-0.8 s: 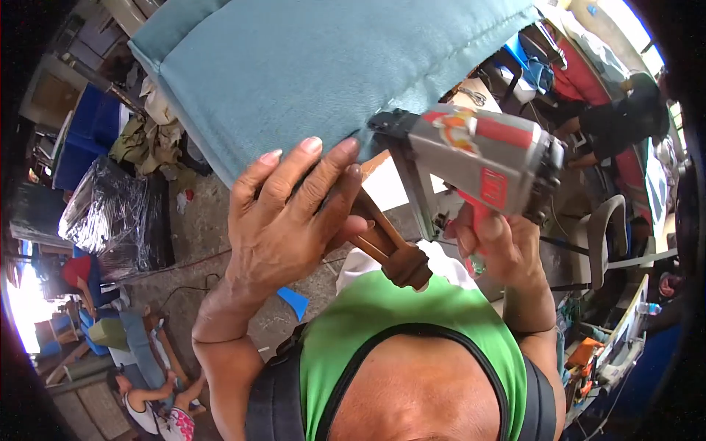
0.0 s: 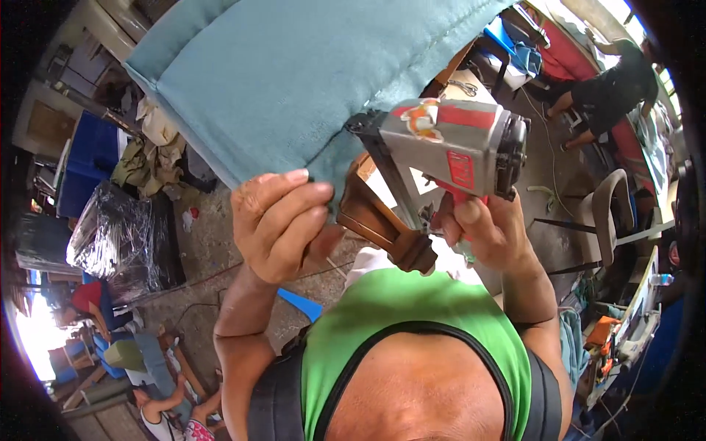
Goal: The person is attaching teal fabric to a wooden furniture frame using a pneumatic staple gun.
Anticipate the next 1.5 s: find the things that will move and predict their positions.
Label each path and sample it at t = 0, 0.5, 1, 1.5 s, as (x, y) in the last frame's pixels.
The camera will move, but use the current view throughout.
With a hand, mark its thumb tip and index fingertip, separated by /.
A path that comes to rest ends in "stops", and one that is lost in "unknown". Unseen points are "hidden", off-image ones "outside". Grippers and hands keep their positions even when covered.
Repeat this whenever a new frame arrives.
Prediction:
grey and red pneumatic staple gun: (443, 152) (428, 162) (523, 186) (494, 159)
left hand: (343, 224)/(323, 205) (337, 284)/(309, 222) (377, 183)/(380, 58) (454, 102)/(442, 27)
right hand: (457, 205)/(448, 212) (438, 208)/(428, 200) (525, 214)/(509, 223) (501, 172)/(493, 183)

